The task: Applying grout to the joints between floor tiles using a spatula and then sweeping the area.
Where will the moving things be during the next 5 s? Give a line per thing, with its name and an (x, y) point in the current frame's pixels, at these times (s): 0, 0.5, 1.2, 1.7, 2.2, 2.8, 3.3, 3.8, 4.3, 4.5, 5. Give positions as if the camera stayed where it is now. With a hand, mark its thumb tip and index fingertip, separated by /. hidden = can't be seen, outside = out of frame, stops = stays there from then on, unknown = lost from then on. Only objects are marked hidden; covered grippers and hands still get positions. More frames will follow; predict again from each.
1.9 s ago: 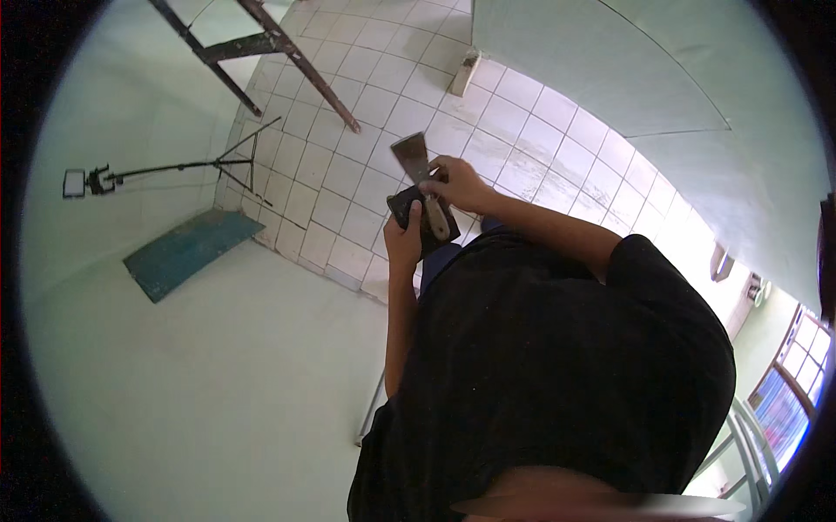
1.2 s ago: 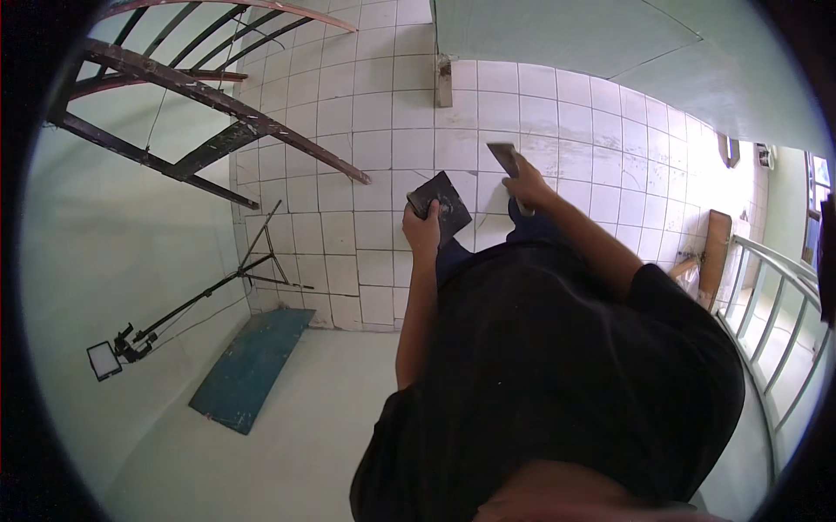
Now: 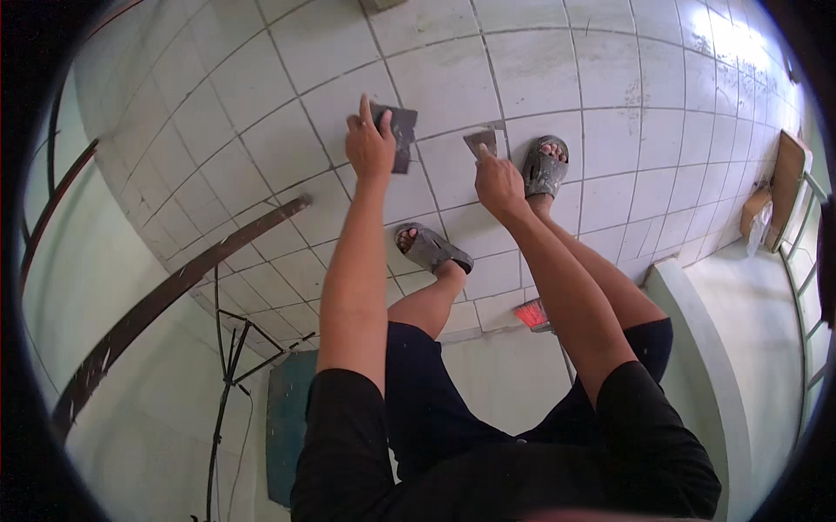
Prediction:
metal putty knife with wooden handle: (486, 153) (482, 91) (491, 52) (482, 57) (470, 62) (453, 55) (447, 55) (434, 57) (426, 60) (439, 105) (465, 76)
black square grout spreader: (393, 137) (385, 120) (392, 113) (394, 114) (392, 115) (394, 113) (396, 112) (385, 110) (365, 105) (361, 110) (367, 106)
left hand: (390, 111)/(361, 97) (392, 110)/(372, 84) (401, 99)/(381, 73) (402, 98)/(384, 76) (392, 96)/(387, 82) (390, 98)/(388, 81) (392, 98)/(390, 79) (385, 92)/(380, 78) (360, 99)/(350, 84) (353, 106)/(343, 91) (362, 102)/(350, 86)
right hand: (481, 163)/(484, 149) (475, 109)/(480, 93) (488, 60)/(493, 60) (481, 68)/(483, 66) (471, 75)/(472, 67) (449, 64)/(451, 61) (446, 71)/(446, 62) (433, 72)/(433, 55) (430, 76)/(428, 64) (441, 123)/(440, 103) (463, 85)/(463, 75)

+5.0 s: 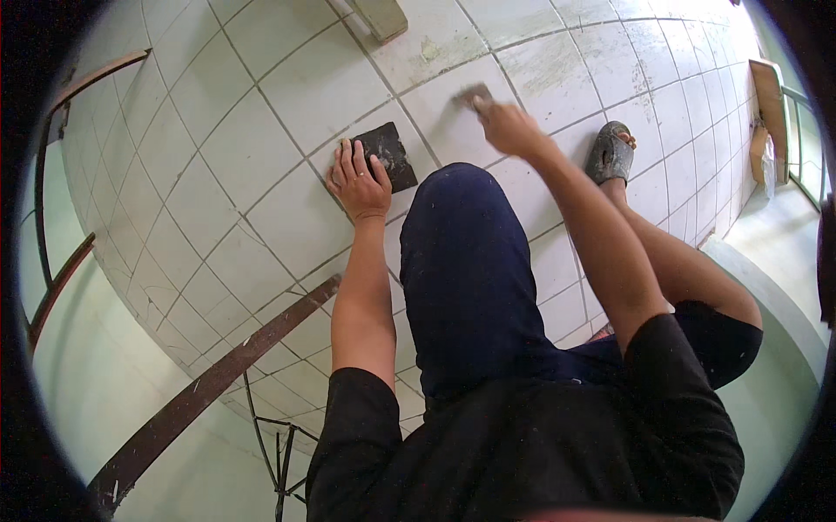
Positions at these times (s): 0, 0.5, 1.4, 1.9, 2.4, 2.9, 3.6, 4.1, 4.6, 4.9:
metal putty knife with wooden handle: (479, 103) (444, 87) (421, 69) (419, 91) (403, 100) (379, 96) (365, 106) (352, 117) (367, 126) (372, 76)
black square grout spreader: (381, 161) (374, 167) (374, 167) (372, 167) (375, 167) (372, 161) (374, 164) (374, 165) (369, 172) (375, 162)
left hand: (374, 157)/(357, 141) (366, 163)/(349, 148) (367, 163)/(350, 147) (365, 164)/(349, 149) (370, 164)/(354, 149) (364, 159)/(347, 148) (363, 170)/(353, 147) (365, 164)/(352, 146) (361, 170)/(348, 157) (368, 165)/(355, 150)
right hand: (481, 113)/(476, 103) (446, 102)/(448, 93) (434, 84)/(433, 81) (436, 108)/(437, 111) (410, 117)/(408, 106) (392, 113)/(391, 107) (379, 123)/(372, 114) (369, 133)/(365, 124) (384, 145)/(373, 131) (387, 93)/(386, 87)

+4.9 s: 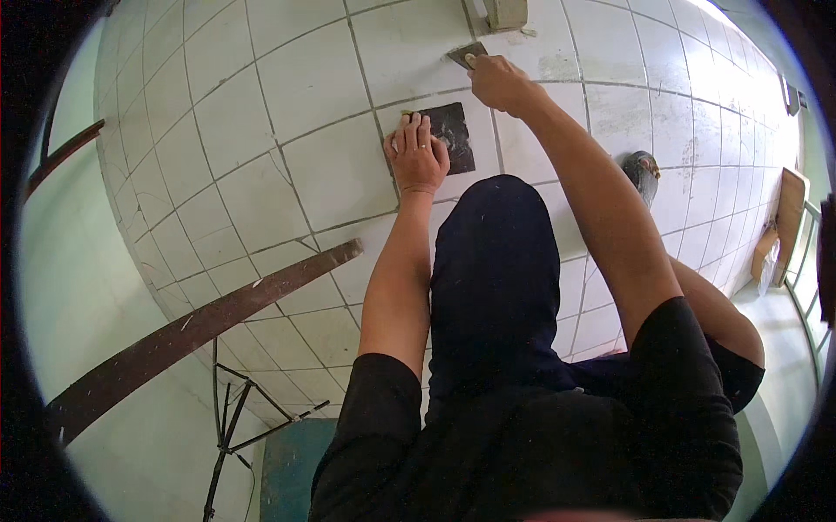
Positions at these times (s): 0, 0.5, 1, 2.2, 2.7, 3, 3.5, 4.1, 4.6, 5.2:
metal putty knife with wooden handle: (472, 59) (463, 57) (397, 22) (429, 107) (467, 73) (468, 54) (457, 95) (292, 110) (263, 141) (257, 138)
black square grout spreader: (441, 140) (442, 141) (440, 142) (436, 149) (440, 143) (449, 137) (438, 139) (403, 149) (388, 121) (386, 136)
left hand: (434, 141)/(426, 121) (433, 137)/(425, 117) (433, 139)/(425, 119) (428, 147)/(417, 126) (434, 143)/(423, 122) (443, 137)/(432, 115) (436, 134)/(421, 117) (386, 147)/(368, 137) (402, 155)/(377, 141) (397, 157)/(372, 146)
right hand: (481, 80)/(480, 74) (464, 75)/(463, 61) (406, 42)/(406, 43) (444, 129)/(431, 114) (468, 88)/(470, 78) (469, 70)/(469, 62) (484, 103)/(474, 87) (316, 122)/(321, 122) (283, 160)/(285, 159) (274, 150)/(274, 146)

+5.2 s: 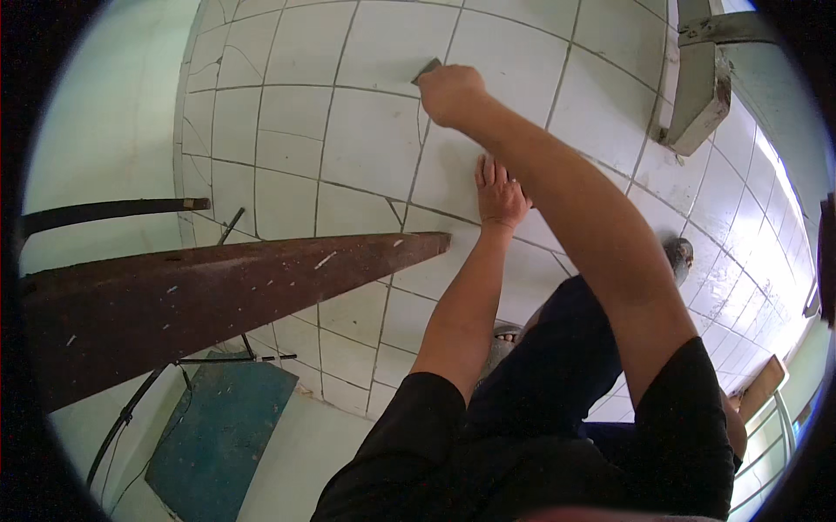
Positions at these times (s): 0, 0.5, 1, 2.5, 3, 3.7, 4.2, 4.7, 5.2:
metal putty knife with wooden handle: (428, 73) (542, 109) (547, 112) (569, 184) (569, 187) (577, 227) (595, 233) (615, 246) (638, 199)
black square grout spreader: (532, 157) (528, 170) (527, 169) (545, 170) (539, 173) (549, 173) (569, 173) stops
left hand: (529, 181)/(514, 156) (525, 167)/(513, 146) (523, 168)/(511, 146) (522, 167)/(528, 145) (521, 166)/(529, 144) (527, 166)/(536, 144) (532, 165)/(541, 145) (552, 168)/(559, 147) (557, 171)/(562, 147)
right hand: (439, 97)/(436, 92) (554, 138)/(549, 130) (562, 142)/(557, 137) (572, 191)/(585, 200) (589, 216)/(584, 191) (582, 255)/(584, 233) (588, 254)/(588, 243) (613, 257)/(624, 245) (639, 207)/(636, 208)

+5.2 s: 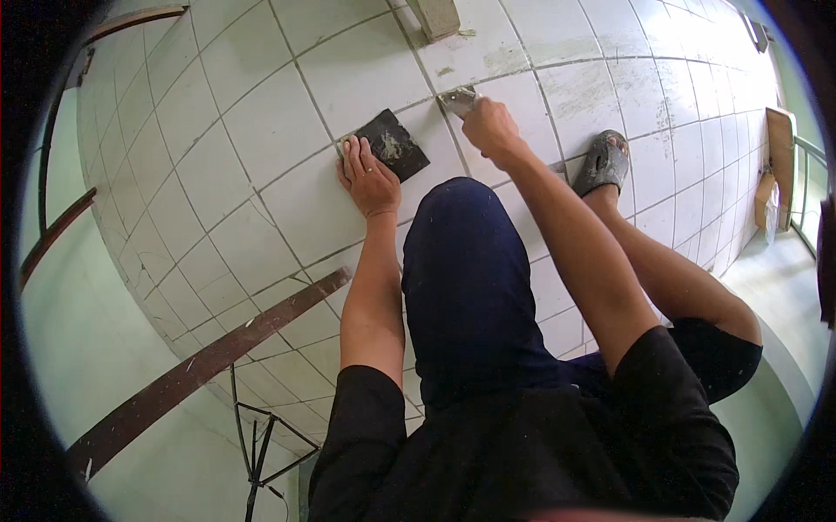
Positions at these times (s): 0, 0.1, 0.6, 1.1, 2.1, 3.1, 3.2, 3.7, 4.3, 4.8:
metal putty knife with wooden handle: (465, 104) (466, 87) (478, 71) (492, 56) (480, 66) (505, 86) (493, 98) (470, 85) (495, 80) (513, 66)
left hand: (373, 156)/(361, 136) (373, 155)/(361, 135) (373, 157)/(361, 137) (369, 159)/(358, 140) (363, 168)/(350, 150) (374, 156)/(357, 142) stops
right hand: (470, 110)/(474, 111) (472, 99)/(475, 103) (477, 75)/(490, 89) (489, 69)/(495, 69) (486, 77)/(474, 62) (508, 96)/(506, 94) (495, 113)/(495, 108) (470, 97)/(470, 101) (490, 95)/(491, 103) (501, 94)/(501, 102)

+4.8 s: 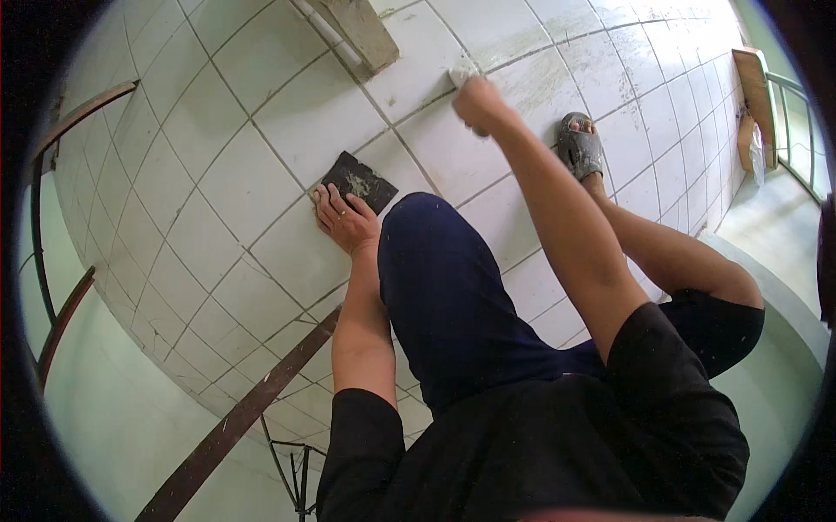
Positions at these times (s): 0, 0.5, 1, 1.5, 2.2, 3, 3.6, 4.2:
metal putty knife with wooden handle: (465, 74) (471, 80) (470, 54) (485, 88) (432, 63) (471, 94) (459, 112) (410, 119)
black square grout spreader: (357, 187) (357, 185) (357, 183) (358, 185) (345, 200) (356, 188) stops
right hand: (459, 107)/(460, 114) (474, 90)/(480, 97) (484, 72)/(486, 73) (491, 104)/(490, 98) (453, 70)/(448, 62) (483, 103)/(474, 88) (473, 127)/(461, 106) (418, 132)/(417, 126)

